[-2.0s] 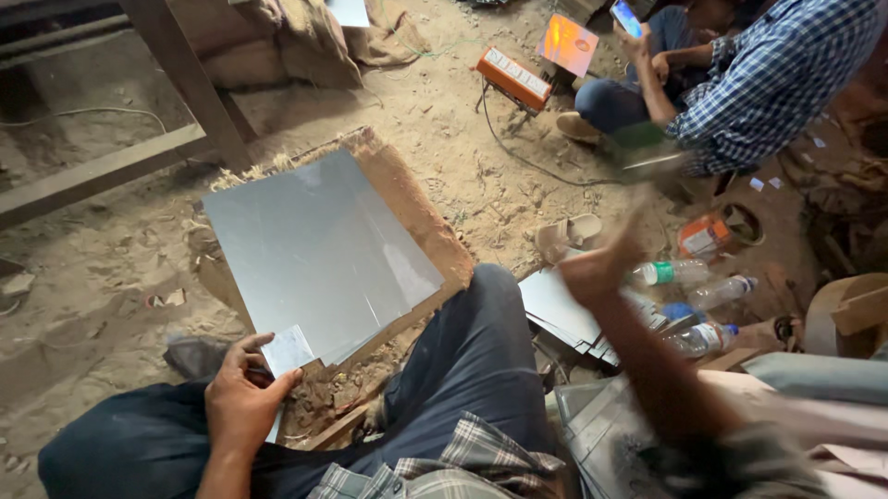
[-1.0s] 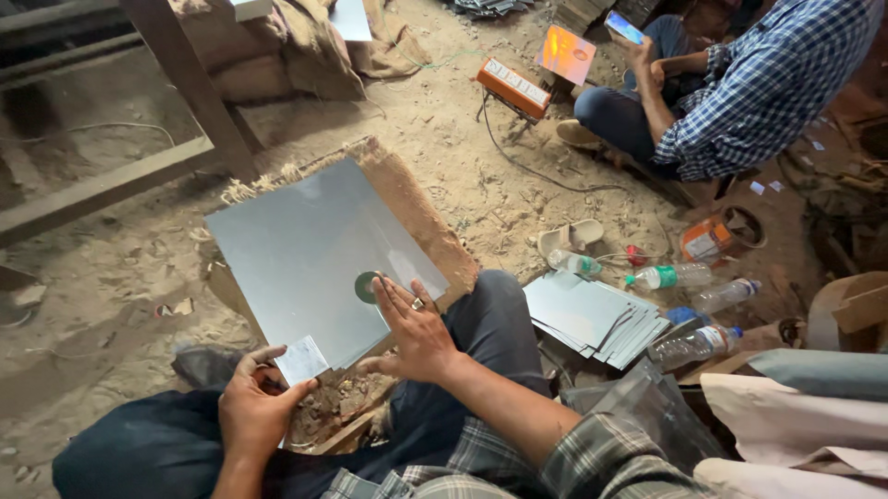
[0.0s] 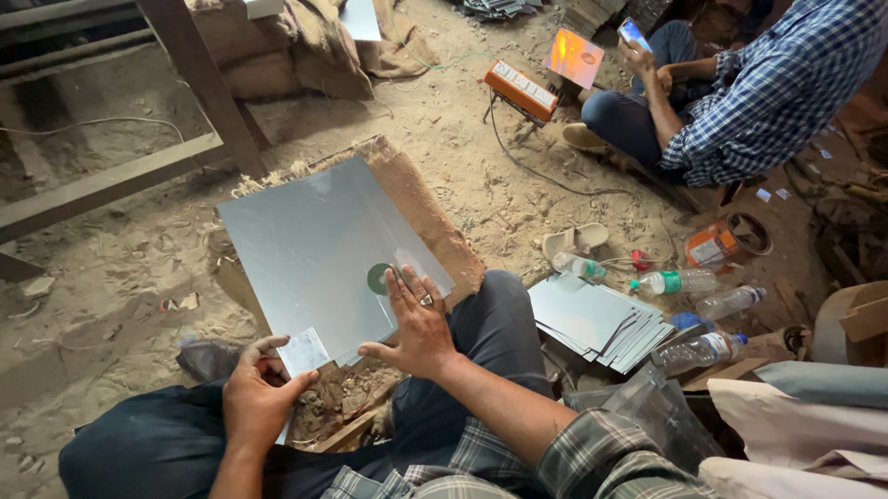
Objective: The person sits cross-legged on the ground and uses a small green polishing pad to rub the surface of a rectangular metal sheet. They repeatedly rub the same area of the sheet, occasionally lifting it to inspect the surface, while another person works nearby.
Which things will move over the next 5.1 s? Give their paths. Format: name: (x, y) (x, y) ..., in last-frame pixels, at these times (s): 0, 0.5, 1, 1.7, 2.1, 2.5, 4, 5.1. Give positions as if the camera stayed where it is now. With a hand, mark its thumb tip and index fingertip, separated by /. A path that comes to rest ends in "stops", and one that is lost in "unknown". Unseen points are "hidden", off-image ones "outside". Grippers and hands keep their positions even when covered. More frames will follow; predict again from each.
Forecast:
small green disc: (383, 279) (414, 259) (445, 246) (401, 264) (416, 274) (504, 292) (414, 273) (312, 307)
small square metal piece: (304, 353) (319, 349) (288, 363) (309, 340) (304, 353) (304, 353) (304, 353) (296, 357)
left hand: (316, 375)/(284, 341) (327, 373)/(291, 339) (307, 375)/(278, 342) (321, 364)/(288, 327) (304, 381)/(240, 354) (213, 432)/(170, 401) (268, 343)/(271, 345) (292, 347)/(294, 348)
right hand: (364, 351)/(397, 273) (391, 338)/(426, 264) (420, 317)/(465, 248) (378, 348)/(415, 260) (399, 348)/(441, 262) (468, 357)/(514, 288) (394, 341)/(428, 267) (327, 362)/(320, 294)

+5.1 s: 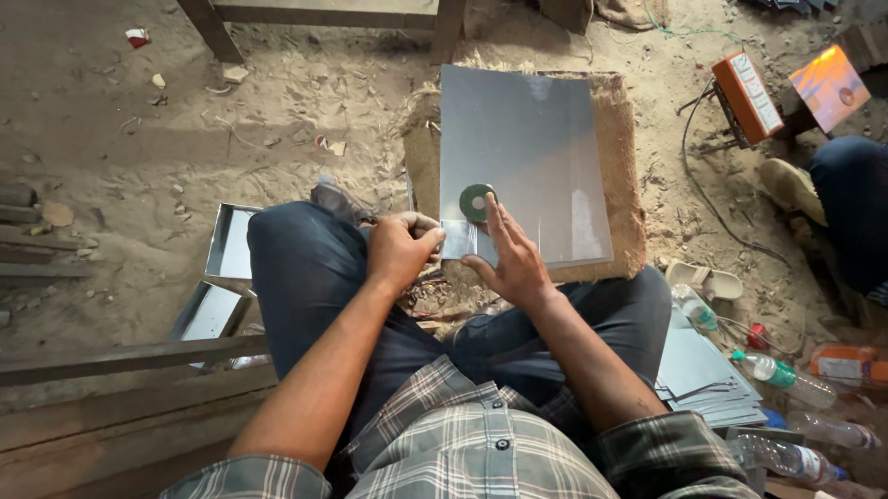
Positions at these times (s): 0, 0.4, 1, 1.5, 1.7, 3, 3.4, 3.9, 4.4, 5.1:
small green disc: (477, 204) (476, 204) (470, 203) (463, 201) (491, 200) (490, 194) (488, 198) (501, 222) (498, 219) (498, 242)
small square metal piece: (458, 240) (459, 238) (453, 236) (458, 236) (478, 237) (464, 234) (464, 237) (461, 238) (459, 245) (435, 254)
left hand: (440, 230)/(438, 231) (442, 233)/(440, 232) (432, 237)/(429, 237) (434, 236)/(430, 234) (445, 231)/(444, 233) (457, 230)/(451, 240) (460, 232)/(445, 243) (460, 234)/(439, 244) (445, 238)/(423, 252) (425, 248)/(404, 260)
right hand: (462, 260)/(493, 195) (465, 260)/(493, 197) (458, 260)/(484, 196) (465, 257)/(487, 197) (471, 256)/(499, 192) (469, 254)/(511, 184) (467, 257)/(509, 188) (495, 221)/(508, 202) (489, 223)/(500, 208) (488, 253)/(493, 227)

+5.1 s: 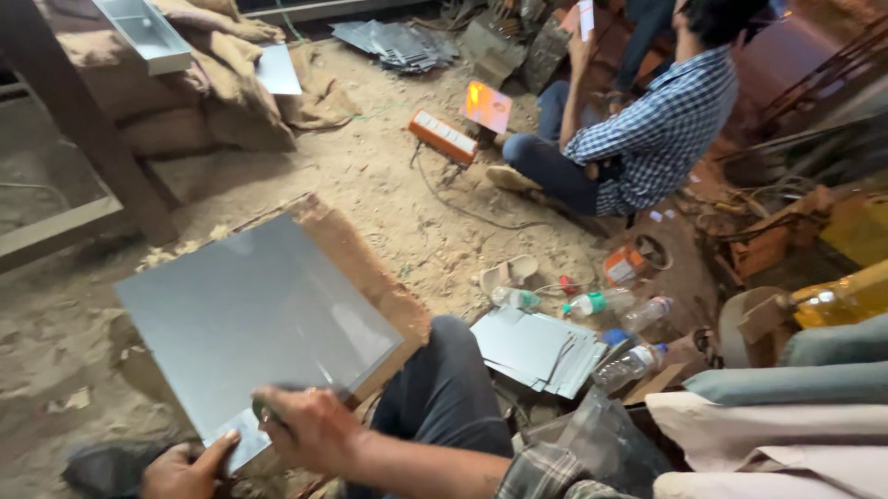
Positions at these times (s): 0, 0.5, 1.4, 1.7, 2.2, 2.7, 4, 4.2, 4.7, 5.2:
small green disc: (275, 402) (264, 399) (286, 399) (264, 408) (715, 139) hidden (309, 473) (394, 279) hidden hidden
small square metal piece: (239, 439) (241, 437) (236, 435) (235, 438) (238, 442) (223, 443) (244, 441) (227, 420) (236, 440) (249, 416)
left hand: (237, 431)/(221, 460) (229, 429)/(217, 460) (227, 431)/(220, 460) (227, 432)/(218, 462) (229, 439)/(218, 469) (225, 436)/(213, 467) (232, 431)/(218, 465) (220, 421)/(206, 449) (229, 434)/(218, 467) (236, 428)/(223, 453)
right hand: (269, 421)/(260, 392) (261, 400)/(252, 376) (276, 417)/(271, 380) (260, 419)/(252, 382) (698, 156)/(699, 158) (847, 159)/(828, 146) (316, 465)/(307, 447) (373, 294)/(363, 300) (299, 458)/(303, 451) (402, 288)/(411, 282)

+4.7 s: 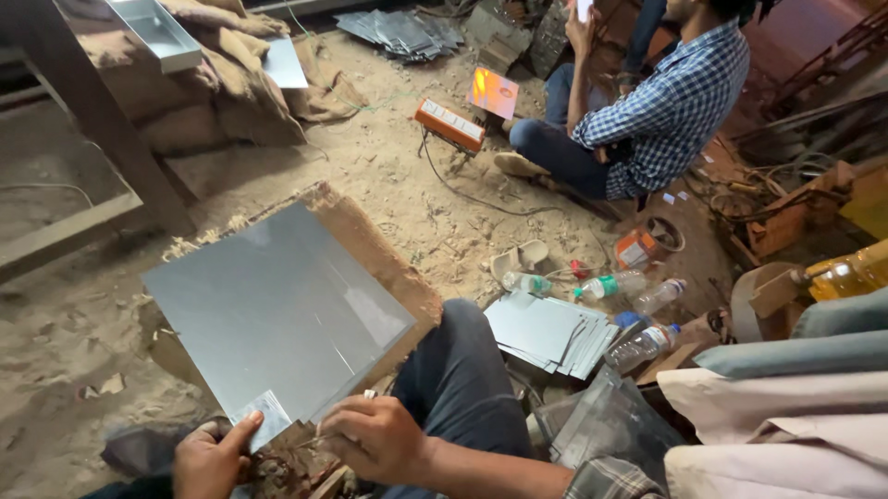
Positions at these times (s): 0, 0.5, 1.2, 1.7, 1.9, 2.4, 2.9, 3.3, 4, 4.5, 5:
small green disc: hidden hidden (303, 361) (315, 392) (312, 381) (305, 379) (302, 379) (287, 379) (575, 143) (302, 363) (298, 362)
small square metal piece: (261, 420) (274, 398) (286, 393) (281, 398) (291, 407) (285, 409) (284, 412) (278, 405) (278, 400) (287, 397) (286, 396)
left hand: (255, 414)/(245, 445) (261, 409)/(250, 432) (277, 390)/(267, 411) (272, 393)/(264, 424) (287, 399)/(280, 427) (277, 401)/(270, 428) (278, 402)/(271, 426) (269, 403)/(260, 424) (273, 395)/(266, 424) (281, 389)/(271, 414) (281, 393)/(269, 416)
right hand: (321, 437)/(325, 431) (419, 275)/(428, 269) (302, 367)/(301, 340) (312, 399)/(304, 374) (306, 390)/(300, 367) (298, 383)/(294, 361) (302, 381)/(297, 364) (287, 384)/(284, 363) (575, 162)/(593, 152) (302, 364)/(296, 341) (300, 370)/(295, 349)

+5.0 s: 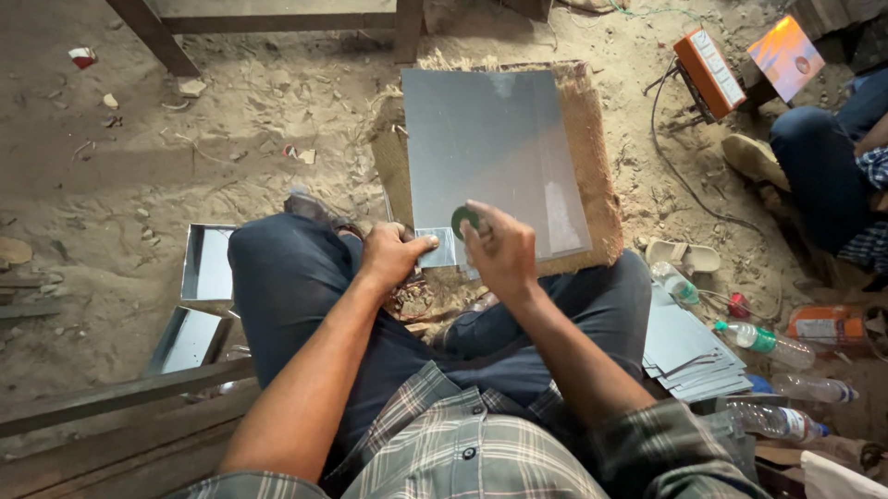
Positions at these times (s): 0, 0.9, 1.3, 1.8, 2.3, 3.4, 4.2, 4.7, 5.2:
small green disc: (468, 222) (467, 235) (463, 236) (468, 248) (468, 263) (409, 223) (415, 227) (474, 201) (536, 174)
small square metal piece: (436, 247) (435, 249) (426, 246) (423, 247) (437, 253) (437, 257) (435, 259) (426, 261) (476, 245)
left hand: (435, 241)/(415, 255) (434, 241)/(416, 254) (423, 242)/(407, 258) (422, 239)/(410, 255) (434, 245)/(414, 258) (438, 248)/(420, 257) (434, 248)/(418, 258) (418, 241)/(388, 231) (452, 268)/(429, 214)
right hand: (467, 229)/(470, 210) (468, 227)/(472, 212) (455, 253)/(464, 216) (463, 251)/(464, 221) (465, 264)/(467, 238) (422, 224)/(432, 218) (427, 229)/(434, 223) (525, 171)/(527, 141) (614, 239)/(674, 186)

